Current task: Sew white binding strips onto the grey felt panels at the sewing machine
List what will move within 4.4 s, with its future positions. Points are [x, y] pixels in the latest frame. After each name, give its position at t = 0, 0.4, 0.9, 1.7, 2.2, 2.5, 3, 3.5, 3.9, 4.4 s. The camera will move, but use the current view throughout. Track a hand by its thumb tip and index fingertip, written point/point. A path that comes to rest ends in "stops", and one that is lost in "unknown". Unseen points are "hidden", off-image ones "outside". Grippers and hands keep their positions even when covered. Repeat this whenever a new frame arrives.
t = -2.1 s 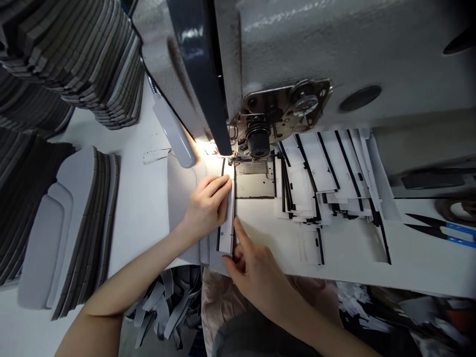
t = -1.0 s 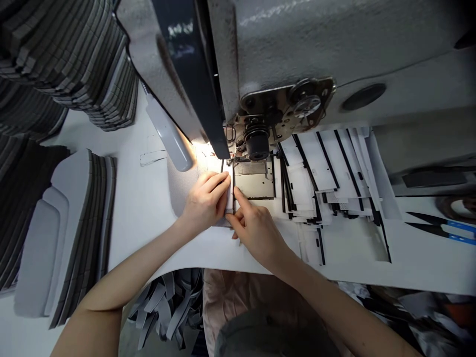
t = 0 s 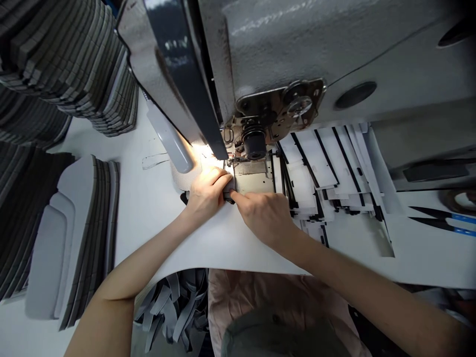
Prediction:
small grey panel with black back and orange edge: [189, 171] [193, 155] [193, 147] [196, 149] [157, 168] outside [158, 284] [126, 332] [148, 276] hidden
white binding strip with black edge: [229, 169] hidden hidden hidden [170, 153] outside hidden hidden hidden hidden
large grey felt panel: hidden hidden hidden hidden hidden hidden hidden outside [189, 319] [195, 281]
left hand: [219, 183]/[234, 180] [220, 178]/[229, 176] [217, 168]/[226, 165] [211, 165]/[215, 162] [186, 197]/[195, 196] outside outside [174, 251]/[191, 250] [207, 185]/[211, 180] [218, 170]/[215, 167]
right hand: [245, 197]/[237, 203] [247, 188]/[232, 185] [247, 184]/[234, 178] [242, 188]/[232, 177] [239, 209]/[234, 186] [133, 288]/[75, 246] [154, 236]/[152, 211] [184, 238]/[190, 223] [223, 231]/[215, 231] [236, 211]/[228, 212]

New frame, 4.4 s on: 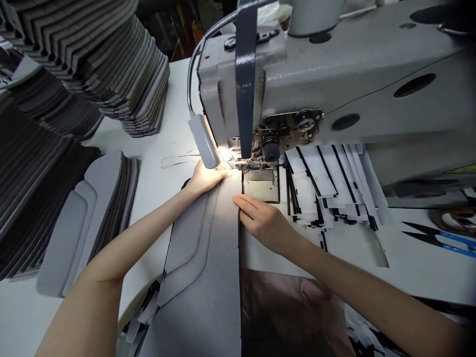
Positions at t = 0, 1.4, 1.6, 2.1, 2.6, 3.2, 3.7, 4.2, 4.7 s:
large grey felt panel: [205, 268] [203, 281] [202, 285] [200, 280] [203, 273] [207, 266] [208, 250] [206, 241] [207, 226]
white binding strip with black edge: hidden hidden [337, 175] [236, 270] [237, 265] [240, 265] [239, 245] [239, 228] [239, 216]
left hand: [231, 174]/[228, 171] [231, 188]/[244, 185] [230, 188]/[243, 185] [228, 187]/[240, 188] [239, 200]/[248, 192] [240, 200]/[245, 197] [242, 193]/[245, 195] [242, 190]/[246, 191] [241, 182]/[244, 186]
right hand: [246, 209]/[237, 211] [318, 182]/[311, 193] [349, 171]/[342, 177] [240, 338]/[230, 325] [232, 322]/[226, 321] [249, 266]/[248, 222] [245, 246]/[242, 214] [244, 240]/[244, 206] [241, 245]/[244, 208]

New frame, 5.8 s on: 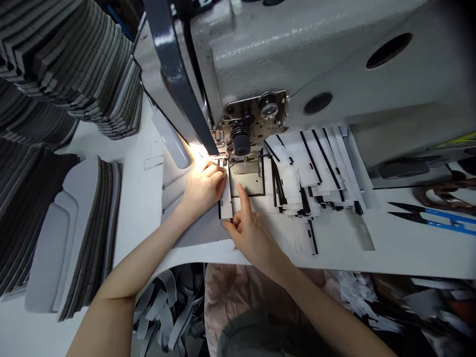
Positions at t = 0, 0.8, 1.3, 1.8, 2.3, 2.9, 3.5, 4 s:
large grey felt panel: [190, 198] [186, 187] [186, 186] [187, 184] [187, 177] [182, 172] [178, 163] [175, 164]
white binding strip with black edge: [225, 195] [225, 177] [224, 180] [224, 179] [224, 172] [224, 166] hidden hidden
left hand: [223, 175]/[225, 181] [227, 198]/[231, 195] [221, 205]/[230, 204] [214, 205]/[231, 203] [216, 192]/[230, 190] [214, 175]/[226, 174] [213, 174]/[224, 173] [215, 167]/[221, 167]
right hand: [227, 223]/[237, 185] [230, 203]/[239, 169] [232, 202]/[234, 170] [240, 225]/[235, 232] [245, 215]/[227, 205] [245, 197]/[225, 187] [238, 185]/[225, 172] [238, 187]/[226, 179]

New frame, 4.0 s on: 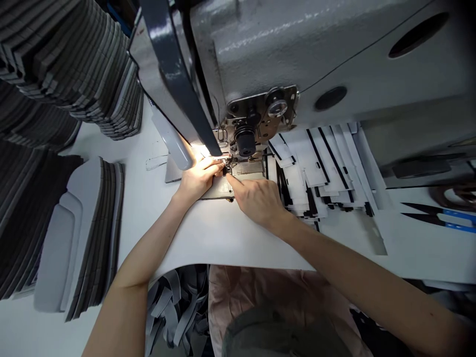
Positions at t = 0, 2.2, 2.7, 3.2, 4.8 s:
small grey panel with black back: [54, 253] [54, 253] [54, 253] [47, 262] [189, 279]
left hand: [218, 166]/[224, 166] outside [145, 227]/[142, 214] [82, 235]/[74, 213] [211, 177]/[206, 178]

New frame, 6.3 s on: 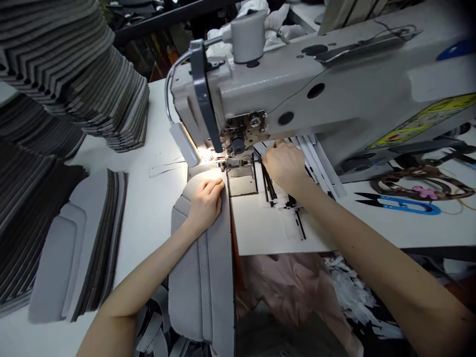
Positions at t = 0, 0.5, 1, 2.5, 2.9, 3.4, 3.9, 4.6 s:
orange fabric strip: [236, 253] [239, 271] [237, 270] [238, 258] hidden hidden hidden hidden
small grey panel with black back: [202, 258] [198, 270] [195, 271] [206, 245] [206, 236] [206, 228] [203, 215] [199, 198]
white binding strip with black edge: hidden [272, 168] [265, 262] [228, 236] [231, 231] [231, 223] [226, 214] [225, 204]
left hand: [217, 192]/[228, 185] [217, 193]/[227, 187] [212, 192]/[218, 182] [223, 181]/[228, 181] [229, 220]/[237, 207] [227, 214]/[237, 201] [224, 199]/[233, 190] [224, 189]/[232, 181]
right hand: [268, 154]/[269, 157] [276, 168]/[278, 174] [227, 198]/[220, 198] [241, 262]/[231, 231] [243, 263]/[235, 231] [243, 261]/[231, 234] [236, 263]/[229, 227] [230, 241]/[228, 215]

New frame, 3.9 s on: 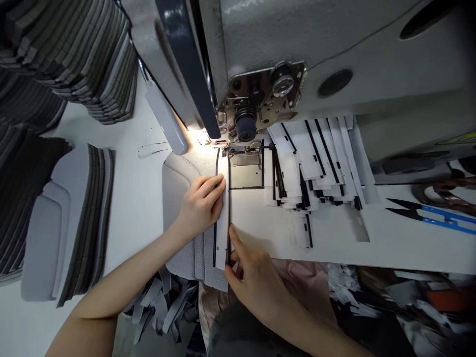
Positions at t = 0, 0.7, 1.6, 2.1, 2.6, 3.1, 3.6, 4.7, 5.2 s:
small grey panel with black back: [193, 213] [190, 193] [186, 173] [185, 168] [186, 160] [189, 143] [190, 135] hidden [122, 281]
white binding strip with black edge: [222, 210] [222, 198] [223, 177] [223, 162] [224, 158] hidden hidden hidden [124, 264]
left hand: [221, 194]/[232, 183] [221, 181]/[232, 172] [222, 181]/[231, 174] [223, 177]/[228, 177] [213, 174]/[229, 173] [217, 168]/[226, 164] [214, 157]/[220, 158] unknown
right hand: [229, 263]/[224, 224] [224, 239]/[225, 209] [227, 213]/[226, 192] [241, 201]/[232, 210] [243, 191]/[228, 190] [241, 179]/[227, 175] [233, 175]/[225, 163] [233, 187]/[228, 177] [137, 232]/[98, 176]

